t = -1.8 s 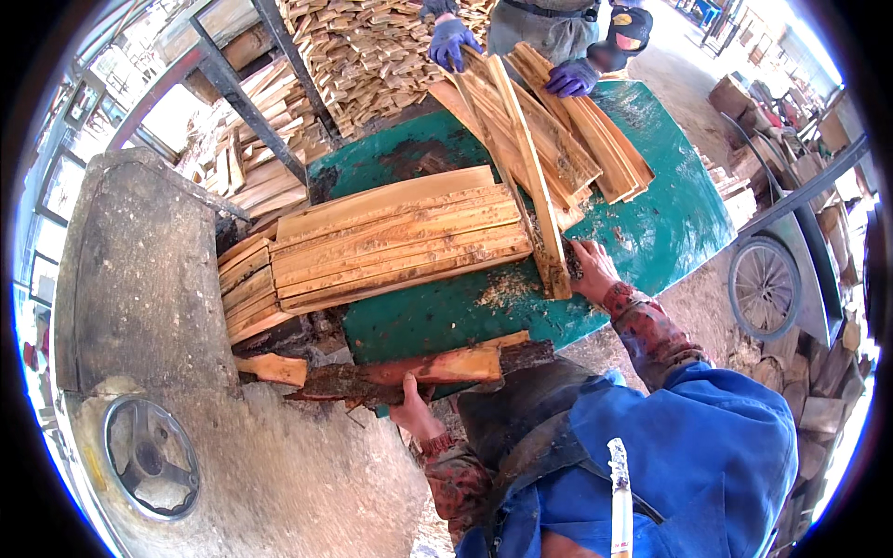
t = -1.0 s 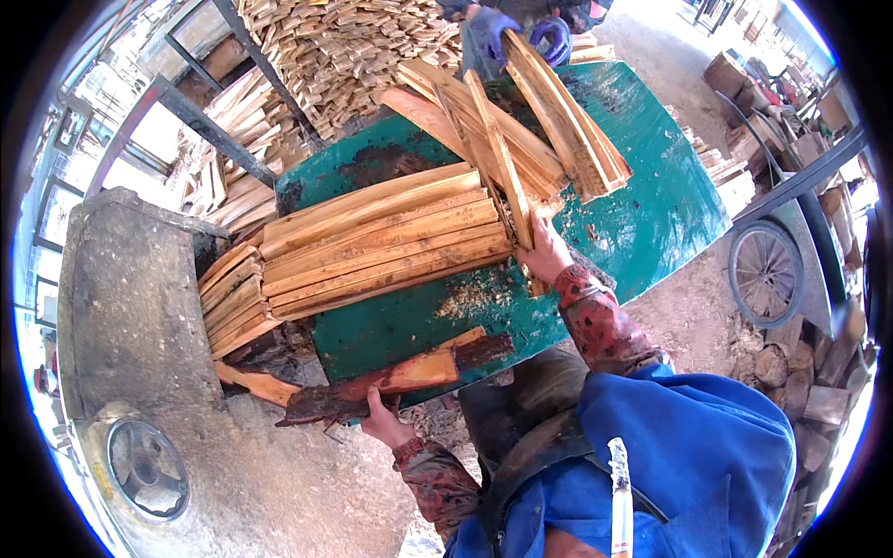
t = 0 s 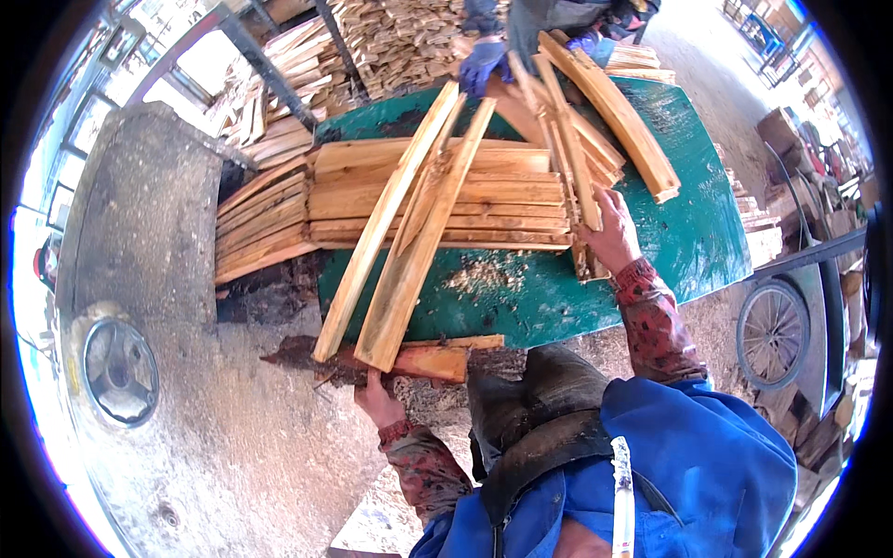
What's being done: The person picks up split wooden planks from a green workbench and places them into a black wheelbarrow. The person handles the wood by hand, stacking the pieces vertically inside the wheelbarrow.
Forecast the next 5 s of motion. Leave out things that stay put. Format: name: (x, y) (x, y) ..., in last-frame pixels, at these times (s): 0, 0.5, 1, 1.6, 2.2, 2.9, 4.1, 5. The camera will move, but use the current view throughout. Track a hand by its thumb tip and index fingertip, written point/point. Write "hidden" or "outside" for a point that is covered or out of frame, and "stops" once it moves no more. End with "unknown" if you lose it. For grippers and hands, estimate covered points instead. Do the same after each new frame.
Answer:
reddish pointed bark slab: (384, 361) (385, 364) (370, 371) (380, 372) (348, 359) (351, 353) (353, 369) (337, 373)
long narrow pale plank: (569, 142) (596, 147) hidden hidden hidden hidden hidden hidden
few pale split planks: (412, 230) (410, 246) (441, 249) (429, 215) (413, 288) (422, 287) (416, 301) (391, 288)
long dark bark slab: hidden hidden hidden hidden (641, 266) (629, 230) (729, 322) (367, 334)
left hand: (374, 364)/(367, 359) (377, 364)/(364, 358) (376, 374)/(364, 367) (385, 374)/(378, 371) (378, 346)/(378, 343) (379, 338)/(382, 337) (380, 348)/(375, 345) (374, 361)/(380, 357)
right hand: (573, 231)/(590, 187) (413, 243)/(375, 210) (464, 275)/(403, 241) (426, 231)/(408, 216) (368, 339)/(362, 304) (639, 281)/(661, 252) (722, 356)/(726, 359) (482, 353)/(465, 306)

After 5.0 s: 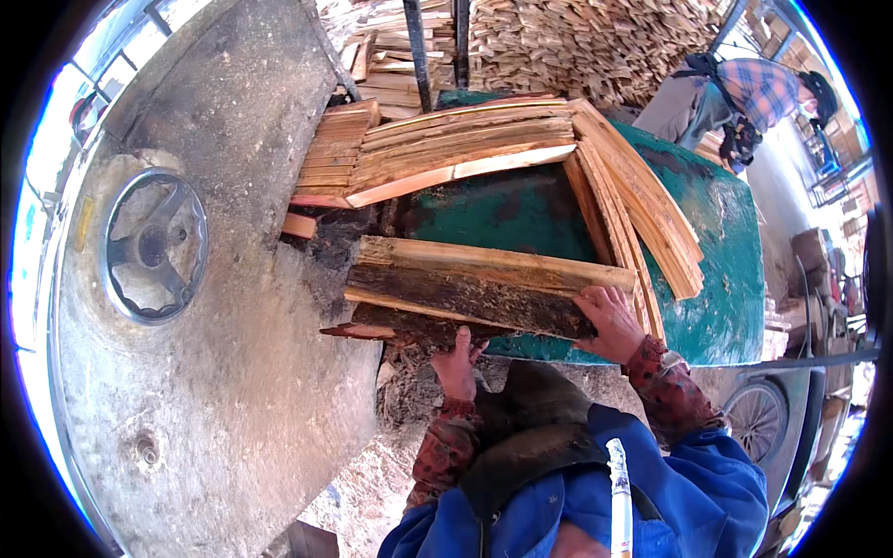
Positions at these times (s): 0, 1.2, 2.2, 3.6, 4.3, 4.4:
reddish pointed bark slab: (412, 332) (396, 360) (381, 365) (389, 358) (406, 350) (407, 348)
few pale split planks: (481, 265) (420, 295) (393, 299) (402, 334) (497, 286) (498, 286)
long dark bark slab: (467, 300) (430, 327) (421, 333) (453, 333) (446, 308) (447, 307)
short dark bark piece: hidden (351, 247) (333, 252) (409, 304) (470, 332) (473, 329)
left hand: (461, 329)/(462, 327) (452, 352)/(445, 347) (448, 357)/(444, 354) (451, 352)/(446, 349) (445, 338)/(448, 337) (448, 335)/(449, 336)
right hand: (576, 346)/(576, 299) (488, 314)/(487, 289) (361, 264)/(353, 239) (472, 301)/(442, 286) (503, 336)/(485, 314) (506, 338)/(490, 317)

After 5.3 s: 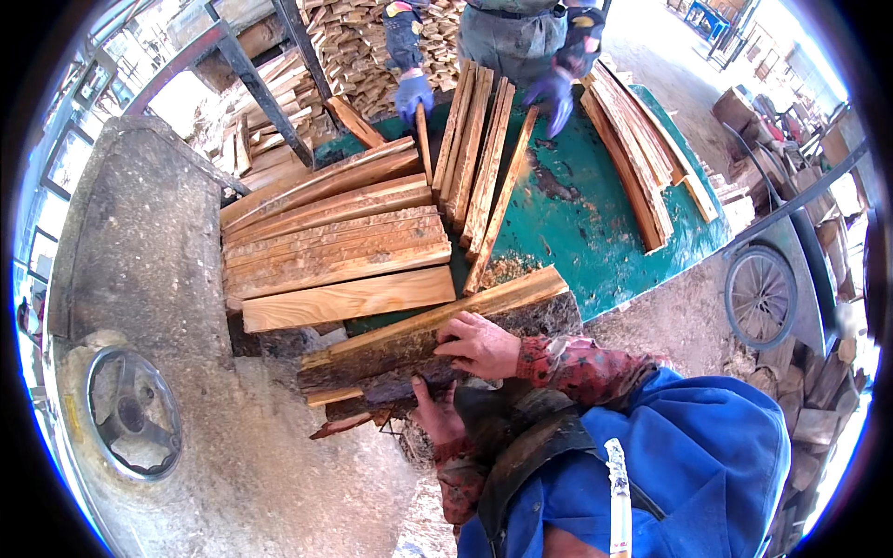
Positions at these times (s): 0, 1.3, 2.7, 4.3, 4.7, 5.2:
few pale split planks: (433, 322) (431, 317) (437, 314) (427, 343) (420, 348) (437, 357)
long dark bark slab: (405, 360) (414, 349) (413, 349) (432, 365) (432, 370) (450, 375)
short dark bark piece: (426, 377) hidden (432, 373) (444, 390) (444, 396) (463, 401)
left hand: (412, 381)/(423, 372) (413, 378)/(421, 371) (413, 375)/(424, 370) (412, 395)/(422, 378) (416, 398)/(429, 375) (436, 408)/(448, 381)

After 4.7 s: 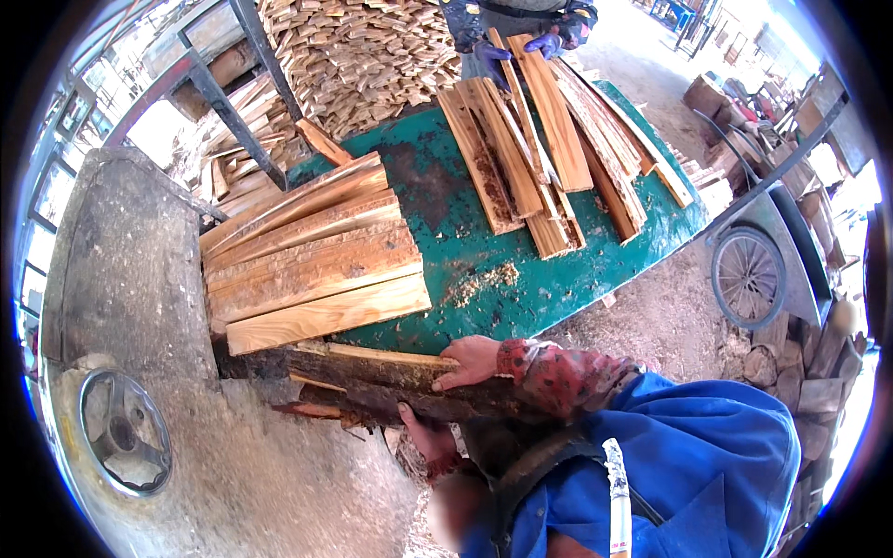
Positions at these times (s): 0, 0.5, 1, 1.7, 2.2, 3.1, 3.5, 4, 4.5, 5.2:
reddish pointed bark slab: (363, 416) (381, 422) (460, 338) (584, 152) (609, 162) (579, 178) (564, 186) (570, 188) (603, 220) (743, 280)
few pale split planks: (398, 359) (415, 367) (494, 272) (595, 113) (625, 130) hidden hidden hidden hidden hidden
long dark bark slab: (412, 379) (430, 383) (517, 296) (624, 177) (647, 196) hidden hidden hidden hidden hidden
short dark bark piece: (426, 405) (445, 409) (539, 336) (632, 241) (648, 261) hidden hidden hidden hidden hidden
bundle of split planks: (509, 165) (509, 165) (509, 165) (509, 165) (509, 165) (615, 270) (588, 271) (597, 262) (615, 289) (719, 349)
left hand: (397, 409)/(410, 385) (418, 418)/(429, 390) (537, 340)/(519, 325) (624, 188)/(609, 194) (650, 208)/(633, 211) (634, 218)/(625, 220) (586, 228)/(583, 230) (602, 229)/(575, 229) (637, 268)/(612, 258) (756, 330)/(743, 319)
right hand: (437, 388)/(451, 366) (461, 397)/(468, 377) (583, 324)/(554, 295) (648, 222)/(634, 219) (664, 247)/(650, 242) (689, 243)/(654, 250) (662, 251)/(646, 247) (649, 252)/(632, 244) (681, 276)/(659, 267) (758, 351)/(743, 340)

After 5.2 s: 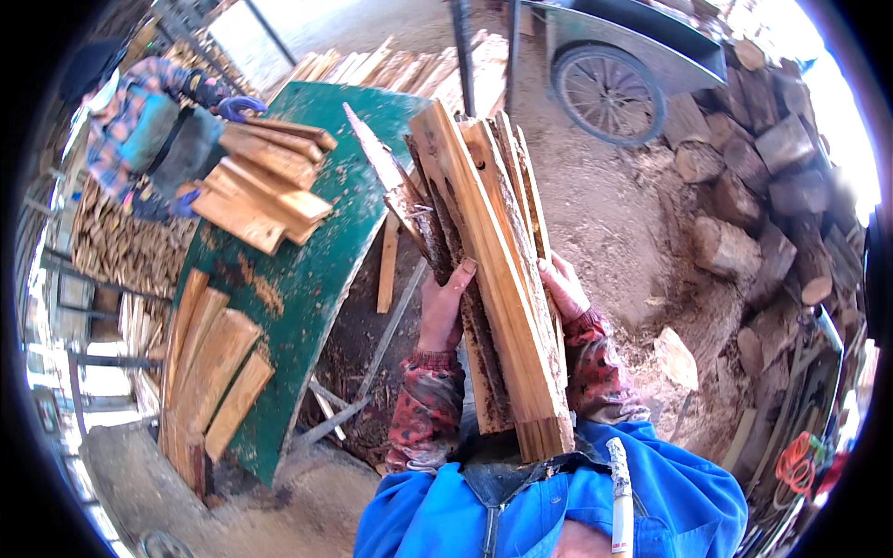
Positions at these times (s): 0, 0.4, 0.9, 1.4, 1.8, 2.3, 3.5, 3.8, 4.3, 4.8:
reddish pointed bark slab: (412, 209) (510, 155) (552, 96) (584, 39) (587, 2) outside hidden hidden hidden hidden
bundle of split planks: (500, 279) (552, 247) (570, 207) (590, 138) (588, 93) (598, 62) (632, 53) stops
left hand: (468, 261)/(462, 248) (547, 181)/(543, 180) (570, 111)/(568, 124) (602, 45)/(602, 62) (600, 10)/(602, 23) outside (628, 4)/(621, 4) (627, 5)/(622, 4) outside outside
right hand: (537, 260)/(526, 247) (592, 218)/(580, 220) (610, 159)/(598, 165) (631, 81)/(624, 90) (631, 30)/(625, 39) (630, 1)/(628, 10) (661, 24)/(664, 30) (661, 24)/(664, 30) (658, 25)/(660, 31) (617, 20)/(619, 27)

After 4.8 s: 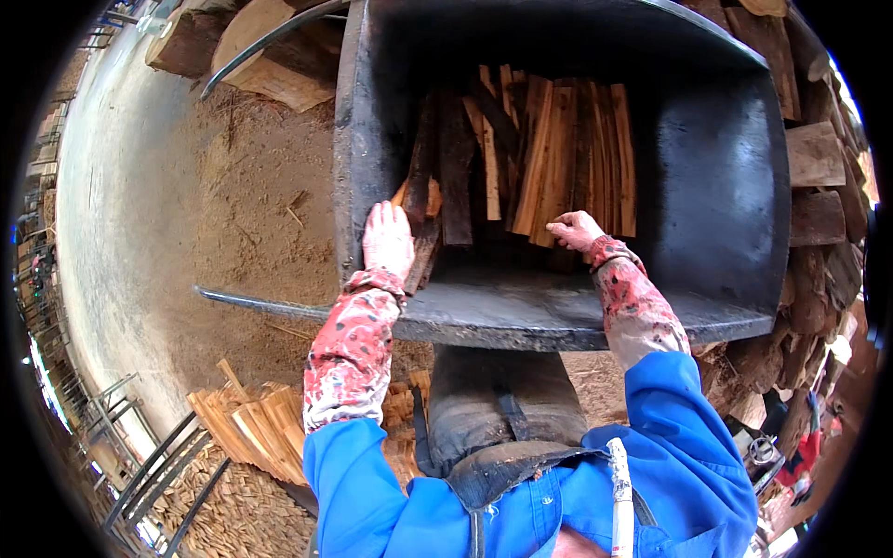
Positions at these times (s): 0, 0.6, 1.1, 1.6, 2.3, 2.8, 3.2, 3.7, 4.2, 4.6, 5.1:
bunch of bark-topped planks: (435, 174) (435, 174) (441, 168) (449, 192) (454, 267) (460, 308) (427, 221) (457, 156) stops
short pale plank: hidden hidden hidden hidden hidden hidden hidden (468, 241) (462, 238) (445, 256) (436, 189)
left hand: (407, 236)/(393, 208) (407, 207)/(393, 182) (426, 199)/(413, 195) (449, 226)/(448, 225) (472, 361)/(452, 322) (509, 428)/(481, 365) (484, 324)/(460, 263) (453, 276)/(428, 258) (455, 261)/(441, 257) (429, 274)/(412, 262) (408, 274)/(384, 246)
right hand: (546, 226)/(552, 228) (447, 191)/(445, 203) (459, 182)/(450, 193) (460, 206)/(460, 209) (490, 317)/(476, 305) (528, 368)/(497, 348) (517, 263)/(485, 243) (506, 238)/(512, 243) (457, 249)/(471, 254) (467, 258)/(473, 277) (554, 217)/(557, 227)

